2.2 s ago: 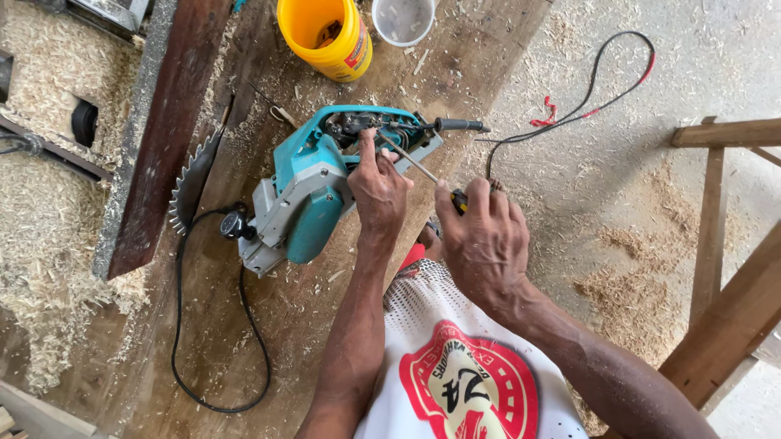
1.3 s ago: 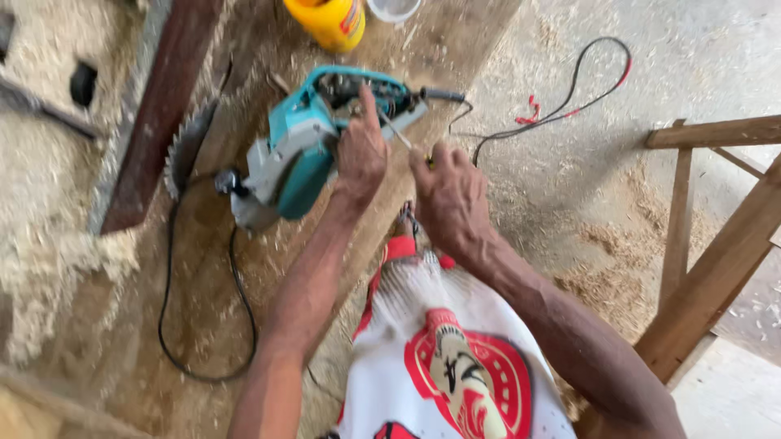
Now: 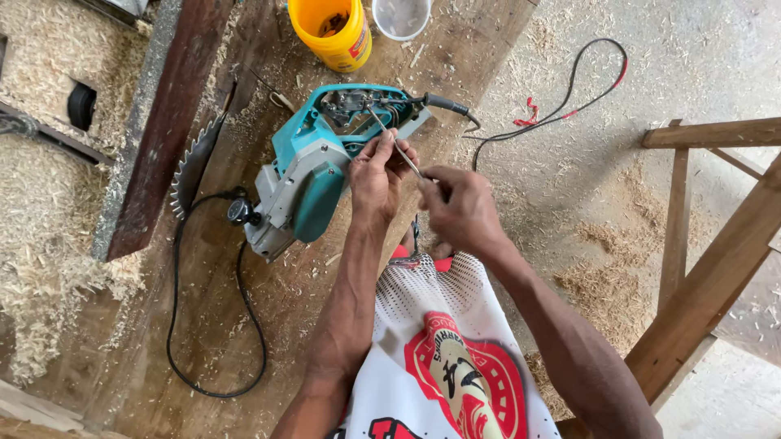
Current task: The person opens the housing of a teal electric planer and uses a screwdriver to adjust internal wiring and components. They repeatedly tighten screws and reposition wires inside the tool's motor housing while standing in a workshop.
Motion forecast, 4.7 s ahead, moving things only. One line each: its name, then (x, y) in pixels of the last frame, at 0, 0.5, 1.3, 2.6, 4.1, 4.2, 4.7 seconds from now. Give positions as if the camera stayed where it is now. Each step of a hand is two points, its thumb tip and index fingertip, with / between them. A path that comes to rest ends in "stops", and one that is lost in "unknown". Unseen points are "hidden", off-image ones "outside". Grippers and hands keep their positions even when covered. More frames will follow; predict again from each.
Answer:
teal electric planer: (312, 168) (293, 165) (321, 176) (326, 174) (327, 177) (332, 168) (330, 170)
screwdriver with yellow and black handle: (417, 172) (421, 156) (419, 164) (418, 166) (416, 167) (420, 169) (414, 166)
left hand: (387, 133)/(397, 133) (358, 118)/(365, 98) (358, 104)/(359, 75) (357, 105)/(360, 84) stops

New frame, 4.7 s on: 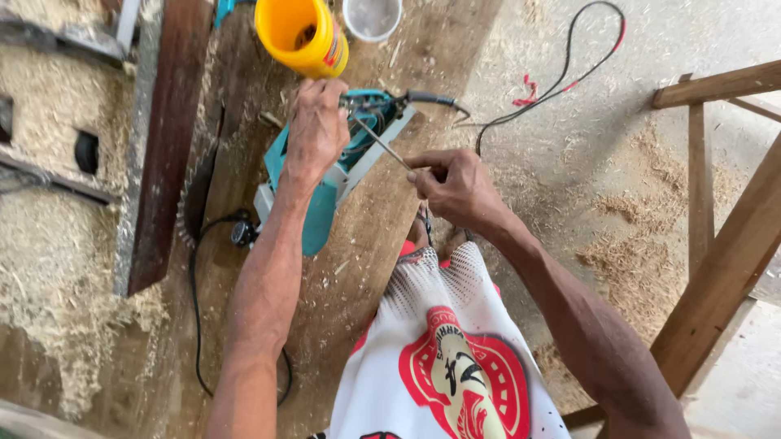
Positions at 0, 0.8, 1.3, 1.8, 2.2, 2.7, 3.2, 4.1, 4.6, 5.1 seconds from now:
teal electric planer: (327, 180) (314, 177) (311, 181) (312, 185) (328, 199) (322, 204) (332, 192) (298, 187) (294, 180) (291, 180)
screwdriver with yellow and black handle: (406, 167) (443, 69) (396, 77) (406, 78) (406, 90) (405, 104) (386, 80) (377, 88) (378, 94) (378, 100)
short black power cord with sleeve: (432, 98) (425, 97) (402, 99) (409, 97) (407, 99) (398, 95) (388, 92) hidden hidden hidden
left hand: (342, 112)/(345, 90) (407, 132)/(395, 115) (396, 132)/(385, 121) (400, 112)/(388, 107) (404, 137)/(393, 129) (376, 137)/(364, 128) (348, 110)/(336, 123) (386, 113)/(349, 93) (381, 122)/(350, 105) (375, 132)/(347, 108)
right hand: (414, 178)/(409, 169) (438, 100)/(440, 92) (416, 98)/(417, 90) (420, 97)/(418, 89) (418, 88)/(412, 90) (420, 94)/(408, 94) (398, 79)/(392, 82) (401, 75)/(393, 76) (401, 85)/(392, 84) (398, 92)/(393, 91)

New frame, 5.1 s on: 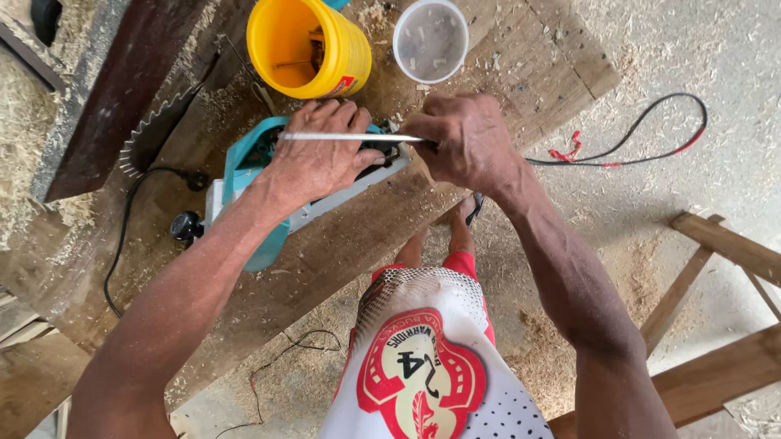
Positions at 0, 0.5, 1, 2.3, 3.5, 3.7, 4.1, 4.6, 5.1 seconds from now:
teal electric planer: (259, 177) (258, 175) (278, 206) (287, 200) (286, 206) (286, 205) (285, 207) (286, 206) (262, 177)
screwdriver with yellow and black handle: (390, 138) (389, 135) (402, 129) (385, 131) (403, 113) (404, 115) (408, 114) (401, 122) (397, 127)
left hand: (375, 163)/(357, 123) (376, 163)/(362, 128) (346, 162)/(366, 119) (343, 154)/(365, 117) (369, 155)/(372, 121) (375, 150)/(378, 129) (362, 147)/(361, 148) stops
right hand: (416, 140)/(410, 137) (419, 139)/(412, 133) (423, 139)/(416, 134) (410, 133)/(406, 133) (423, 124)/(420, 118) (423, 126)/(419, 120) (422, 128)/(417, 121) (417, 127)/(412, 119) (420, 126)/(419, 124)

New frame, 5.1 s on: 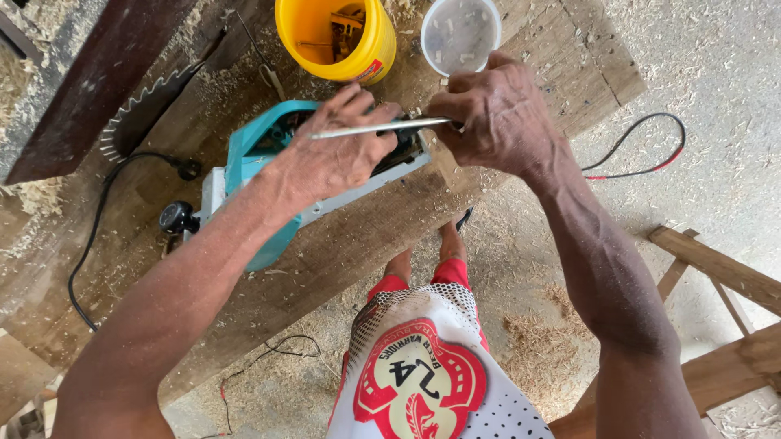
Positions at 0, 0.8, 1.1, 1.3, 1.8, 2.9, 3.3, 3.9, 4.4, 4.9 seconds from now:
teal electric planer: (266, 168) (276, 167) (281, 167) (279, 170) (270, 178) (292, 204) (292, 204) (292, 204) (292, 204) (297, 194)
screwdriver with yellow and black handle: (415, 123) (411, 107) (543, 44) (545, 40) outside (452, 126) (453, 140) (428, 164) (424, 171) (419, 222)
short black power cord with sleeve: (415, 126) (412, 121) (474, 122) stops
small black cord clamp: hidden hidden hidden outside hidden (400, 139) (394, 134) (378, 151) (372, 155) hidden
left hand: (378, 146)/(376, 149) (381, 139)/(390, 115) (383, 137)/(393, 113) (385, 136)/(394, 110) (378, 146)/(395, 122) (384, 148)/(400, 131) (386, 136)/(396, 126) (373, 162)/(382, 153) (365, 159)/(391, 136) (361, 135)/(402, 126)
right hand: (438, 123)/(438, 122) (428, 120)/(435, 114) (514, 61)/(507, 67) (521, 55)/(513, 54) outside (412, 141)/(412, 135) (414, 145)/(410, 137) (384, 163)/(382, 152) (386, 170)/(393, 162) (401, 257)/(425, 219)

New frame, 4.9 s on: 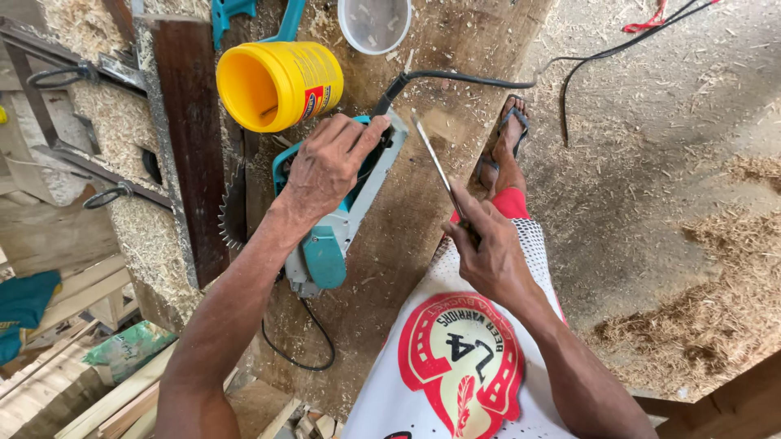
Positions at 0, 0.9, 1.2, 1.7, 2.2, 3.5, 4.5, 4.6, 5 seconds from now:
screwdriver with yellow and black handle: (448, 187) (437, 191) (433, 187) (433, 189) (432, 190) (430, 188) (440, 192) (443, 195) (445, 186)
left hand: (357, 144)/(381, 117) (363, 144)/(380, 127) (370, 142)/(380, 130) (369, 142)/(384, 128) (366, 137)/(379, 112) (375, 144)/(377, 140) (435, 156)/(439, 156) (436, 154)/(442, 157) (435, 147)/(445, 153)
right hand: (448, 226)/(451, 182) (464, 237)/(447, 192) (461, 234)/(443, 187) (459, 231)/(444, 189) (459, 238)/(442, 183) (452, 237)/(445, 184) (467, 235)/(452, 196) (459, 229)/(450, 198) (474, 230)/(455, 194)

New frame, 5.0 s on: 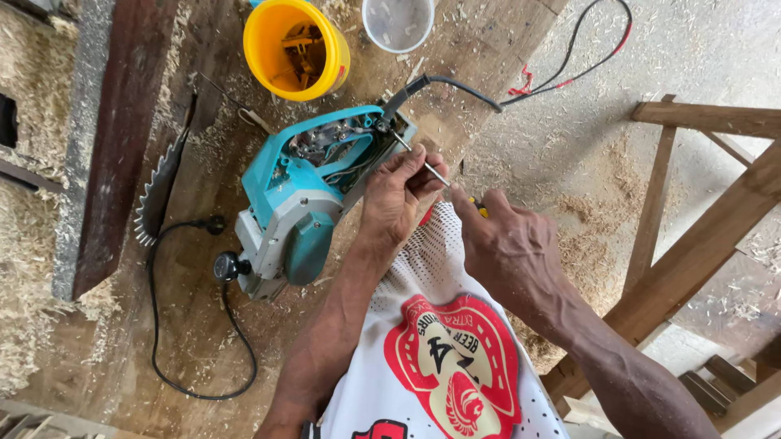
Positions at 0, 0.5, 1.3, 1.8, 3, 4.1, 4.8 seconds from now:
teal electric planer: (305, 195) (317, 211) (312, 212) (311, 212) (320, 203) stops
left hand: (417, 150)/(425, 157) (372, 126)/(375, 121) (365, 133)/(371, 129) (366, 136)/(368, 129) (376, 130)/(377, 130) stops
right hand: (470, 223)/(456, 190) (464, 219)/(453, 191) (464, 228)/(452, 193) (461, 235)/(451, 195) (469, 199)/(457, 181) (464, 221)/(458, 190) (473, 213)/(466, 187)

